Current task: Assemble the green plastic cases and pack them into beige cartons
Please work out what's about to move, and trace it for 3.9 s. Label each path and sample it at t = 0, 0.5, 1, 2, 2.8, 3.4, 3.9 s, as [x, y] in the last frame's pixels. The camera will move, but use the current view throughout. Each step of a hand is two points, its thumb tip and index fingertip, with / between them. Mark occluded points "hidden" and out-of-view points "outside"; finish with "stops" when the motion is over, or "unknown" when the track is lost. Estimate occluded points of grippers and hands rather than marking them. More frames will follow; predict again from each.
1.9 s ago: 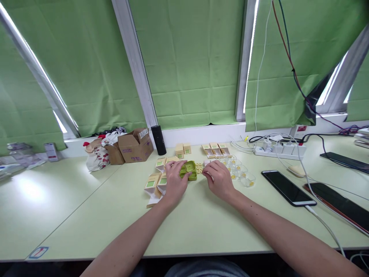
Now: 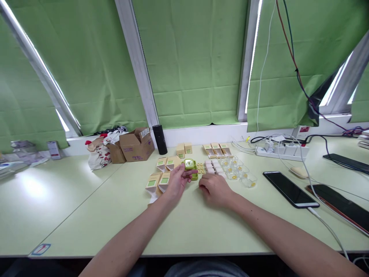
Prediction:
green plastic case shell: [190, 164] [188, 164] [195, 177] [196, 183] stops
left hand: [187, 163]/[186, 169] [186, 163]/[185, 168] [194, 177]/[193, 182] [193, 187]/[191, 194] [192, 186]/[191, 191] [185, 162]/[186, 161] [186, 152]/[184, 144]
right hand: [204, 188]/[202, 191] [202, 196]/[202, 197] [204, 188]/[206, 192] [205, 188]/[207, 192] [205, 188]/[208, 192] [205, 188]/[207, 192] [202, 189]/[205, 193]

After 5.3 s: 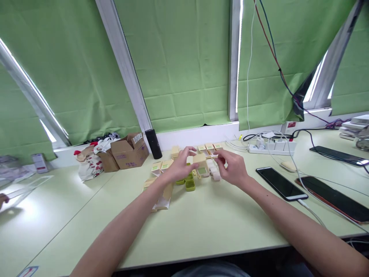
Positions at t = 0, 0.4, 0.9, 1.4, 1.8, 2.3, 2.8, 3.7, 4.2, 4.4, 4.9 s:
beige carton with green label: [200, 162] [207, 184] [206, 186] [207, 185] [207, 184] [207, 181] [201, 175] [198, 172] stops
left hand: [198, 164]/[196, 152] [205, 191]/[205, 177] [195, 187]/[201, 176] [197, 186]/[200, 179] [203, 192]/[202, 175] [207, 192]/[203, 177] [196, 179]/[197, 172] [195, 181]/[202, 173] [196, 181]/[203, 173] [196, 181]/[203, 173] [193, 181]/[196, 168]
right hand: [216, 160]/[212, 157] [217, 175]/[209, 164] [216, 186]/[203, 169] [218, 178]/[206, 167] [217, 173]/[209, 164] [214, 163]/[210, 152] [207, 177]/[205, 164] [204, 182]/[203, 166] [205, 182]/[203, 166] [205, 182]/[204, 166] [209, 171]/[207, 163]

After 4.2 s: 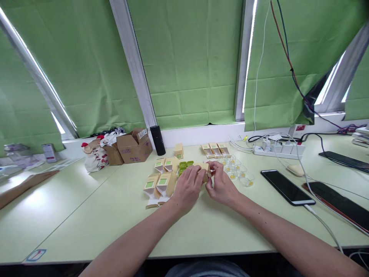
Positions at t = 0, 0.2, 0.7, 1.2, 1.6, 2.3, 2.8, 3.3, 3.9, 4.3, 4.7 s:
green plastic case with clear lid: hidden hidden hidden hidden [200, 171] [200, 170] [200, 170] [203, 170] [208, 169] [208, 183] [209, 181]
left hand: [200, 179]/[207, 171] [200, 179]/[207, 171] [197, 179]/[200, 165] [197, 178]/[201, 168] [197, 179]/[199, 162] [196, 178]/[197, 161] [196, 178]/[198, 162] [198, 180]/[204, 164] [195, 177]/[200, 161] [195, 177]/[204, 162] [192, 175]/[202, 161]
right hand: [208, 181]/[208, 164] [209, 180]/[208, 164] [214, 169]/[212, 162] [219, 164]/[215, 156] [222, 169]/[210, 162] [213, 176]/[211, 180] [207, 177]/[203, 173] [206, 173]/[206, 174] [211, 165]/[210, 167] [204, 173]/[210, 177] [204, 173]/[208, 175]

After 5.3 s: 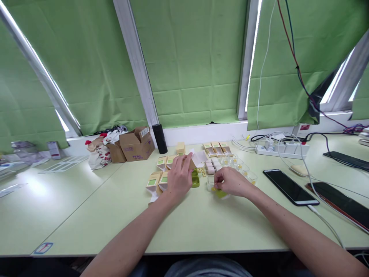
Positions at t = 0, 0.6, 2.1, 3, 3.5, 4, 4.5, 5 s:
green plastic case with clear lid: [220, 190] [212, 183] [212, 186] stops
left hand: [189, 169]/[192, 152] [190, 162]/[183, 151] [188, 159]/[186, 155] [199, 170]/[195, 158] [199, 171]/[195, 158] [197, 173]/[194, 159] [197, 174]/[195, 159] [199, 169]/[195, 157]
right hand: [219, 186]/[217, 189] [210, 172]/[209, 175] [198, 164]/[198, 162] [202, 163]/[202, 162] [201, 165]/[201, 161] [199, 169]/[201, 163] [200, 168]/[201, 163] [202, 165]/[202, 162]

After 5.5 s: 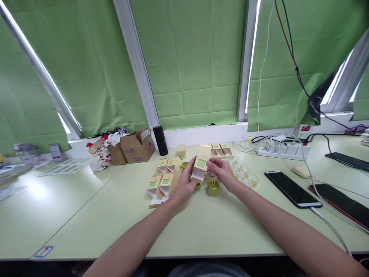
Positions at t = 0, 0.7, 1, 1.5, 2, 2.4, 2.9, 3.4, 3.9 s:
left hand: [201, 179]/[198, 157] [201, 171]/[196, 158] [197, 171]/[197, 158] [201, 173]/[194, 157] [199, 168]/[194, 161] [197, 168]/[193, 162] [195, 170]/[194, 162] [196, 166]/[194, 165] [197, 169]/[193, 165]

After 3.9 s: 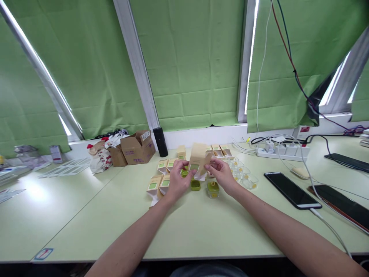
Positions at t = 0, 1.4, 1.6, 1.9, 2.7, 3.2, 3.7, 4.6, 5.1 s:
beige carton with green label: [198, 162] [196, 153] [191, 144] [193, 149] [200, 153] stops
green plastic case with clear lid: [213, 189] [213, 189] [213, 189] [213, 189] [213, 189] [213, 189] [213, 189] [204, 174] [205, 170]
left hand: [197, 170]/[193, 166] [192, 161]/[190, 159] [190, 147]/[188, 149] [194, 146]/[192, 151] [200, 156]/[198, 155] [201, 156]/[199, 151] [206, 175]/[209, 168] [202, 174]/[201, 168] [197, 169]/[198, 165]
right hand: [203, 165]/[204, 163] [204, 168]/[203, 168] [200, 177]/[199, 180] [201, 176]/[199, 180] [202, 175]/[201, 177] [204, 172]/[202, 175] [215, 159]/[214, 161] [209, 167]/[206, 166] [209, 170]/[204, 171]

